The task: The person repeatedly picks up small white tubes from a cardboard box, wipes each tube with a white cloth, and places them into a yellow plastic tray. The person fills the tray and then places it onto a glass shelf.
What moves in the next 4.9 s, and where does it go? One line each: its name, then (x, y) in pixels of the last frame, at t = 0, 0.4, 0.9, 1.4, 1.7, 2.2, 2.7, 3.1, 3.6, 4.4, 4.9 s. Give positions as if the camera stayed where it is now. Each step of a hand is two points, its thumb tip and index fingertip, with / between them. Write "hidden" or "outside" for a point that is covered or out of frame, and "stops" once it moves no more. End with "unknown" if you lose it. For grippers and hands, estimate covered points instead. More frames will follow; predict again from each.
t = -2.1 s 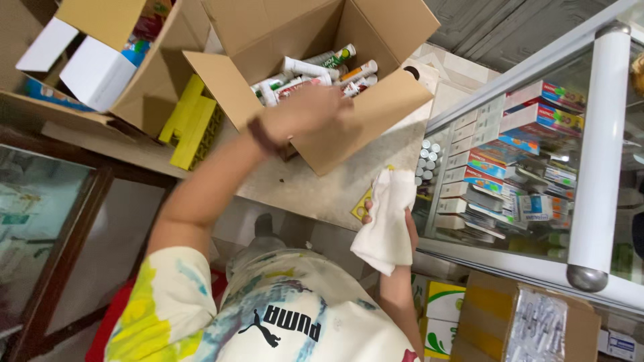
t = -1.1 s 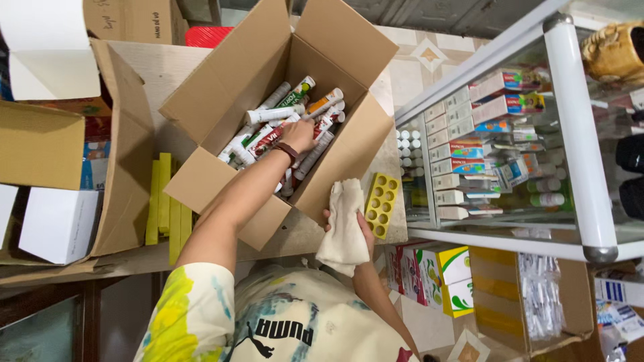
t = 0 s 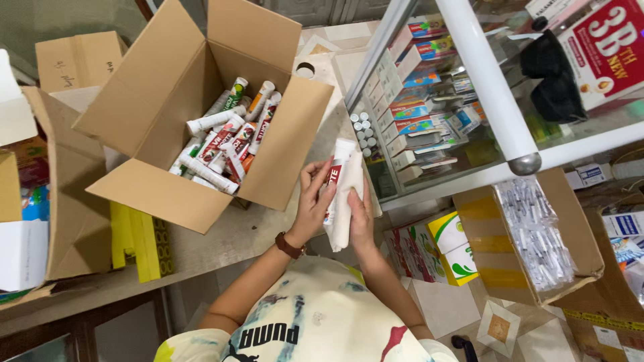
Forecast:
white cloth: (347, 206) (369, 205) (378, 242) (389, 206) (367, 198) (371, 232) (398, 243) (401, 249) (407, 251) (404, 247) (398, 236)
white tube with red label: (335, 181) (357, 182) (359, 173) (363, 193) (351, 194) (355, 177) (379, 178) (352, 145) (349, 146) (354, 148) (350, 151)
left hand: (333, 187)/(331, 161) (354, 192)/(357, 170) (353, 176)/(357, 156) (358, 186)/(358, 165) (345, 188)/(358, 179) (346, 168)/(357, 160) (387, 170)/(381, 152) (366, 149)/(352, 138) (364, 147)/(348, 137) (368, 151)/(356, 141) (351, 173)/(339, 142)
right hand: (354, 192)/(354, 166) (359, 203)/(366, 178) (369, 241)/(366, 217) (397, 191)/(398, 171) (360, 200)/(363, 176) (364, 232)/(366, 211) (406, 216)/(386, 206) (412, 229)/(392, 221) (419, 233)/(400, 224) (415, 230)/(396, 222) (407, 216)/(389, 209)

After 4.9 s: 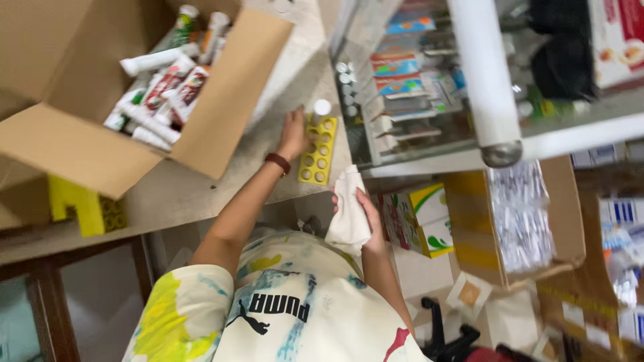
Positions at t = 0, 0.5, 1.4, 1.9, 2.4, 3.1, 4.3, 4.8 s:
white cloth: (348, 211) (289, 194) (264, 193) (255, 175) (301, 169) (268, 197) (293, 181) (304, 211)
white tube with red label: (167, 82) (167, 82) (171, 82) (145, 69) (285, 150) (273, 143) (295, 166) (294, 142)
left hand: (316, 137)/(302, 102) (227, 120)/(222, 99) (189, 114)/(180, 101) (103, 86)/(113, 75) (264, 181)/(261, 151) (253, 131)/(298, 121) (275, 147)/(292, 126) (283, 133)/(277, 105)
right hand: (358, 191)/(343, 181) (294, 167)/(275, 157) (264, 168)/(254, 161) (262, 152)/(261, 131) (313, 146)/(299, 118) (258, 192)/(254, 169) (285, 173)/(293, 148) (294, 203)/(301, 180)

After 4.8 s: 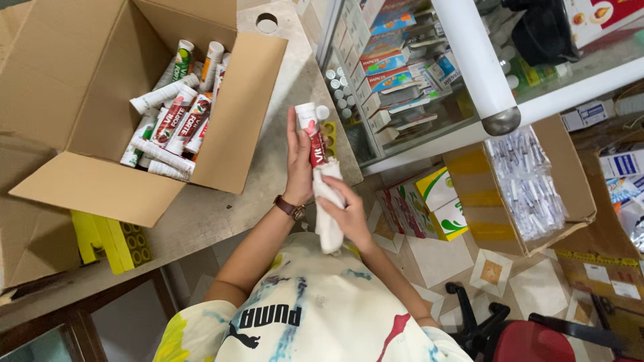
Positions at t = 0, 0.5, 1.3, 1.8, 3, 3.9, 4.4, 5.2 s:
white cloth: (329, 206) (378, 216) (376, 218) (375, 221) (305, 208) (267, 208) (271, 209) (272, 196)
white tube with red label: (313, 141) (354, 152) (339, 114) (340, 111) (329, 117) stops
white tube with red label: (164, 155) (164, 155) (164, 155) (164, 155) (164, 155) (164, 155) (168, 163) (55, 108)
left hand: (303, 133)/(293, 109) (345, 128)/(347, 109) (340, 114)/(344, 102) (346, 117)/(337, 98) (220, 80)/(213, 72) (183, 135)/(177, 131) (185, 141)/(178, 135) (147, 119)/(155, 86)
right hand: (319, 200)/(322, 177) (377, 188)/(356, 175) (383, 195)/(366, 189) (381, 200)/(365, 191) (302, 181)/(284, 174) (260, 177)/(253, 174) (264, 183)/(257, 171) (271, 168)/(272, 149)

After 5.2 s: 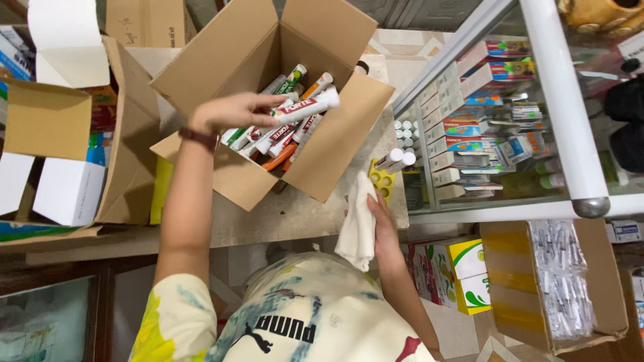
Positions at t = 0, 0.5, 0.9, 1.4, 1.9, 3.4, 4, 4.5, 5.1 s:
white cloth: (357, 222) (398, 200) (397, 213) (382, 248) (425, 217) (409, 253) (429, 258) (437, 258) (435, 257)
white tube with red label: (300, 109) (408, 183) (415, 203) (414, 181) (423, 198) (418, 179) (391, 166) stops
left hand: (275, 124)/(287, 99) (374, 206)/(384, 176) (383, 187)/(390, 165) (384, 168)/(392, 156) (398, 183)/(402, 164) (405, 179)/(402, 157) (386, 170)/(379, 158) (389, 174)/(383, 162) (387, 173)/(382, 163)
right hand: (371, 197)/(364, 180) (418, 188)/(421, 165) (410, 200)/(413, 178) (380, 241)/(382, 221) (446, 205)/(449, 186) (424, 227)/(412, 212) (450, 238)/(440, 222) stops

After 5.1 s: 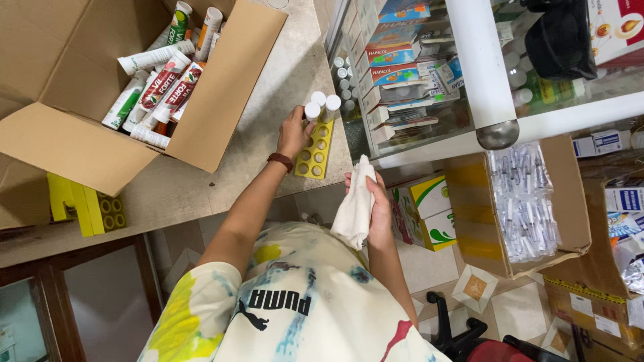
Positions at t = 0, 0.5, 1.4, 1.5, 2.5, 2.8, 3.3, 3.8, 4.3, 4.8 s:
white cloth: (354, 205) (347, 204) (272, 181) (264, 178) (251, 151) (235, 138) (235, 181) (311, 198) (270, 164) (283, 204)
white tube with red label: (163, 82) (163, 82) (173, 62) (174, 59) (162, 48) (230, 125) (250, 117) (265, 132) (281, 147) (276, 132)
left hand: (313, 122)/(305, 112) (315, 126)/(306, 115) (178, 56)/(172, 47) (178, 58)/(176, 57) (145, 45)/(160, 28) (226, 114)/(242, 91) (224, 114)/(255, 99) (257, 124)/(268, 101) (264, 137)/(280, 120) (256, 124)/(268, 97)
right hand: (369, 180)/(363, 165) (361, 177)/(355, 164) (277, 148)/(260, 141) (269, 146)/(254, 140) (255, 130)/(263, 108) (242, 122)/(247, 89) (220, 184)/(226, 147) (310, 187)/(324, 164) (263, 156)/(267, 126) (275, 198)/(277, 175)

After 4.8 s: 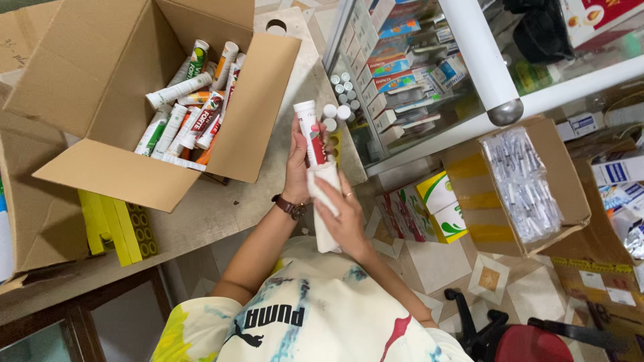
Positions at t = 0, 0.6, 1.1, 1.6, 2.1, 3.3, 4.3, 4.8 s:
white cloth: (326, 206) (367, 205) (383, 203) (390, 207) (388, 204) (304, 164) (275, 166) (276, 167)
white tube with red label: (311, 141) (353, 144) (343, 123) (340, 128) (340, 132) hidden (303, 119) (303, 119)
white tube with red label: (202, 120) (202, 120) (202, 120) (202, 120) (202, 120) (202, 120) (214, 107) (172, 89)
left hand: (296, 135)/(302, 110) (357, 126)/(350, 108) (355, 129)/(355, 109) (347, 136)/(351, 117) (345, 139)/(352, 120) (308, 186)/(293, 145) (216, 123)/(217, 120) (167, 87)/(166, 72)
right hand: (317, 201)/(319, 179) (378, 184)/(375, 168) (397, 183)/(398, 169) (403, 187)/(404, 171) (406, 183)/(397, 167) (306, 152)/(302, 128) (276, 146)/(273, 127) (278, 145)/(273, 131)

